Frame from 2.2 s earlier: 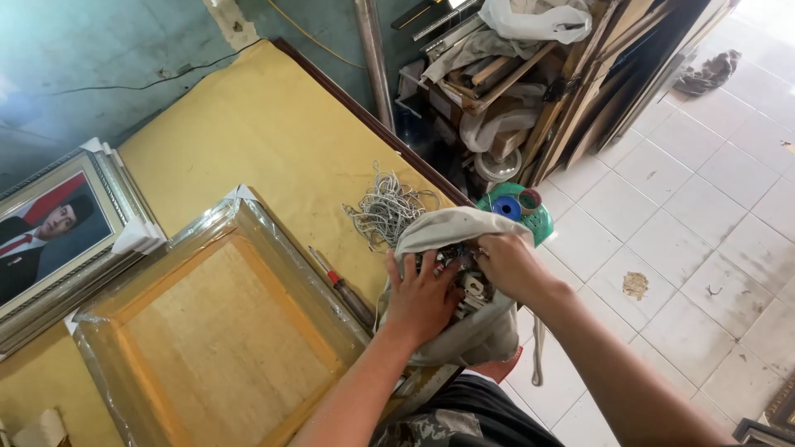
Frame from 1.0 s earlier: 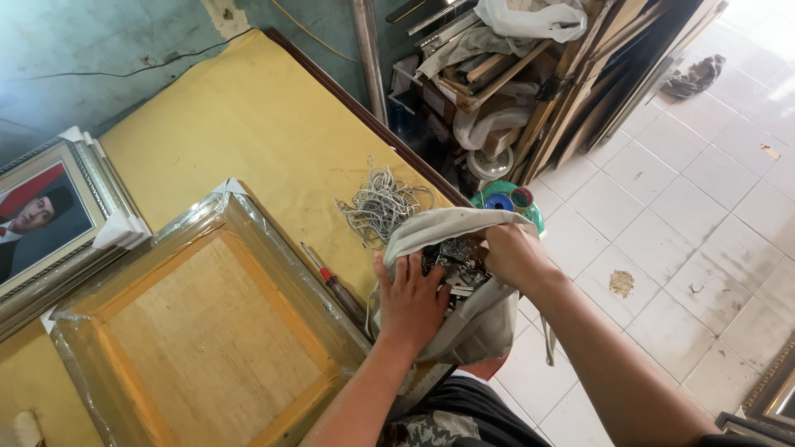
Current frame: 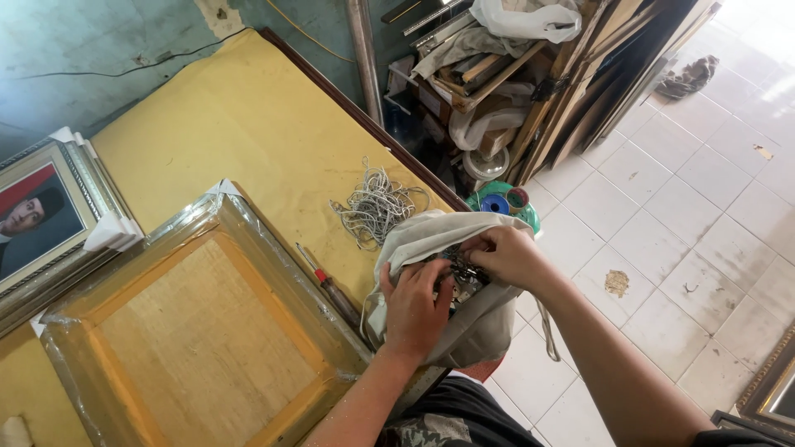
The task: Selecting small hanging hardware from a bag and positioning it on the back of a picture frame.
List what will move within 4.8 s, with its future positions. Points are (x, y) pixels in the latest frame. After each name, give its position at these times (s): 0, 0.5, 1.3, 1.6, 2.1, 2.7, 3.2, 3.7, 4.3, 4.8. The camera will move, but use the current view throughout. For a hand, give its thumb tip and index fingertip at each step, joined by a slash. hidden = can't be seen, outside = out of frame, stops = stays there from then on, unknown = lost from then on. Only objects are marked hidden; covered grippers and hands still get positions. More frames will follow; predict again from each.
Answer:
left hand: (448, 276)/(449, 263) (448, 261)/(447, 268) (442, 288)/(445, 274) (433, 287)/(439, 276) (426, 292)/(440, 270) (424, 286)/(427, 269) (436, 290)/(431, 284) stops
right hand: (466, 255)/(462, 247) (455, 269)/(443, 244) (478, 265)/(483, 263) (473, 259)/(478, 259) (462, 261)/(465, 260) (462, 263)/(471, 261) (464, 269)/(469, 270) (463, 257)/(479, 257) (460, 267)/(474, 259) (449, 267)/(467, 267)

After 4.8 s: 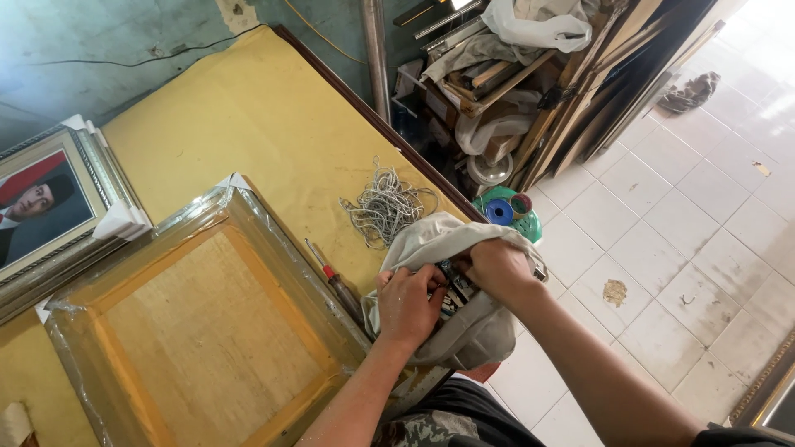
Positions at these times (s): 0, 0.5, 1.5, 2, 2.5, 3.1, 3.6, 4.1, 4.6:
small dark screw: hidden hidden (299, 331) (297, 336) (299, 337) (424, 295) hidden hidden hidden
left hand: (442, 288)/(440, 284) (444, 288)/(439, 280) (304, 336)/(302, 331) (302, 338)/(301, 331) (298, 345)/(299, 339) (425, 301)/(420, 298) (447, 289)/(456, 269) (429, 289)/(416, 288) (425, 291)/(419, 266)
right hand: (459, 267)/(477, 268) (460, 259)/(470, 258) (309, 333)/(306, 321) (293, 353)/(300, 341) (324, 340)/(331, 337) (468, 276)/(472, 272) (477, 263)/(481, 258) (446, 286)/(455, 284) (466, 288)/(478, 291)

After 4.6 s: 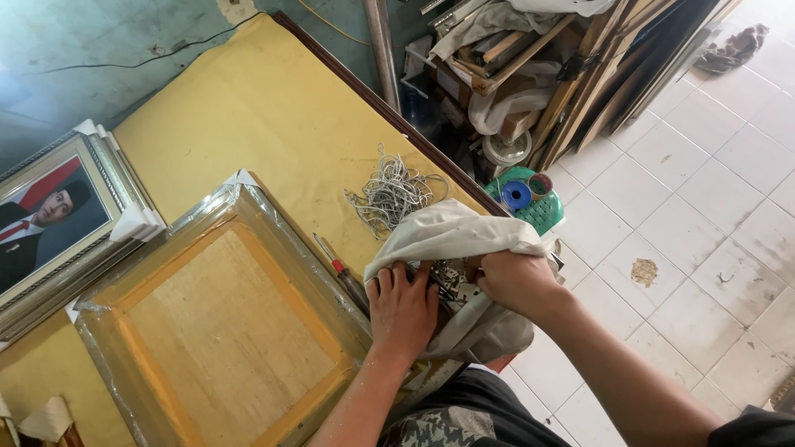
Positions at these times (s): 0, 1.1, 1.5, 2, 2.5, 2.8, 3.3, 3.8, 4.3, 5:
right hand: (478, 281)/(492, 283) (444, 282)/(462, 283) (465, 276)/(487, 277) (451, 275)/(474, 275) (438, 276)/(461, 274) (466, 250)/(469, 255) (452, 262)/(476, 263) (451, 264)/(476, 258) (471, 271)/(478, 264) (456, 265)/(480, 265)

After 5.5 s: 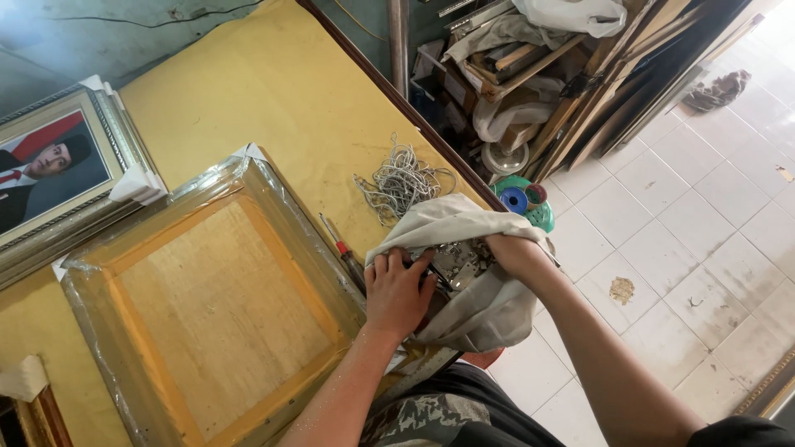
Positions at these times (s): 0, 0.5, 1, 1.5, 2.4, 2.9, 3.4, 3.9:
small silver ring hanger: hidden hidden hidden hidden (308, 323) (308, 323) (308, 323) (287, 314)
left hand: (433, 274)/(431, 250) (433, 277)/(430, 251) (434, 276)/(431, 253) (401, 317)/(407, 299) (248, 383)/(244, 363) (270, 339)/(269, 334) (271, 331)/(267, 317) (255, 339)/(248, 341)
right hand: (476, 241)/(489, 251) (454, 235)/(482, 240) (464, 261)/(475, 252) (471, 243)/(488, 270) (305, 306)/(290, 298) (291, 310)/(277, 307) (285, 308)/(273, 310) (262, 338)/(252, 331)

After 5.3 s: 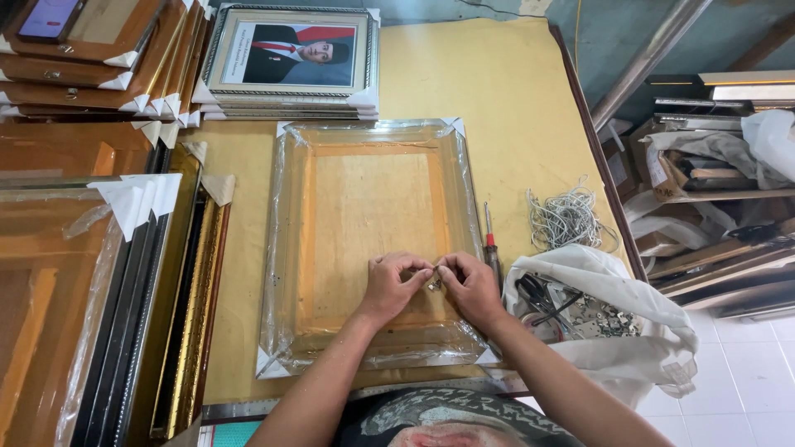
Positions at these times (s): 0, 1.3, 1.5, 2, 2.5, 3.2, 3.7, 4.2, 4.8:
small dark screw: (434, 267) (433, 262) (434, 262) (437, 268) (432, 264) (431, 263) (423, 263) (418, 258) (417, 260)
left hand: (434, 272)/(433, 270) (433, 265)/(433, 260) (434, 267)/(434, 260) (435, 271)/(435, 266) (430, 266)/(431, 265) (430, 266)/(430, 269) (417, 267)/(419, 264) stops
right hand: (440, 267)/(439, 266) (437, 266)/(437, 263) (436, 267)/(437, 264) (440, 272)/(438, 268) (438, 274)/(436, 269) (436, 273)/(434, 269) (447, 263)/(442, 253) (441, 284)/(429, 275) (435, 274)/(431, 265)

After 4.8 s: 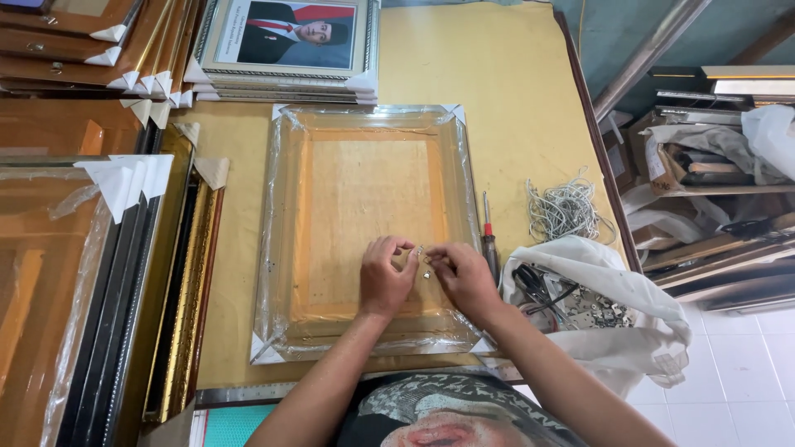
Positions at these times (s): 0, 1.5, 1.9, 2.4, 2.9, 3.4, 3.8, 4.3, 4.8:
small dark screw: (415, 248) (433, 255) (429, 256) (427, 257) (427, 257) (427, 259) (423, 255) (411, 248) (407, 252)
small silver ring hanger: (426, 258) (437, 257) (433, 257) (431, 258) (430, 262) (432, 264) (440, 266) (437, 264) hidden
left hand: (415, 252)/(412, 250) (433, 261)/(433, 258) (430, 262)/(430, 258) (428, 261)/(428, 261) (425, 262)/(424, 264) (427, 263)/(429, 259) (422, 257)/(421, 253) (409, 251)/(413, 244) (401, 250)/(407, 243)
right hand: (433, 263)/(429, 254) (438, 258)/(431, 249) (435, 257)/(440, 252) (431, 260)/(430, 260) (434, 267)/(430, 261) (431, 265)/(427, 260) (447, 257)/(436, 249) (440, 273)/(442, 268) (440, 276)/(439, 269)

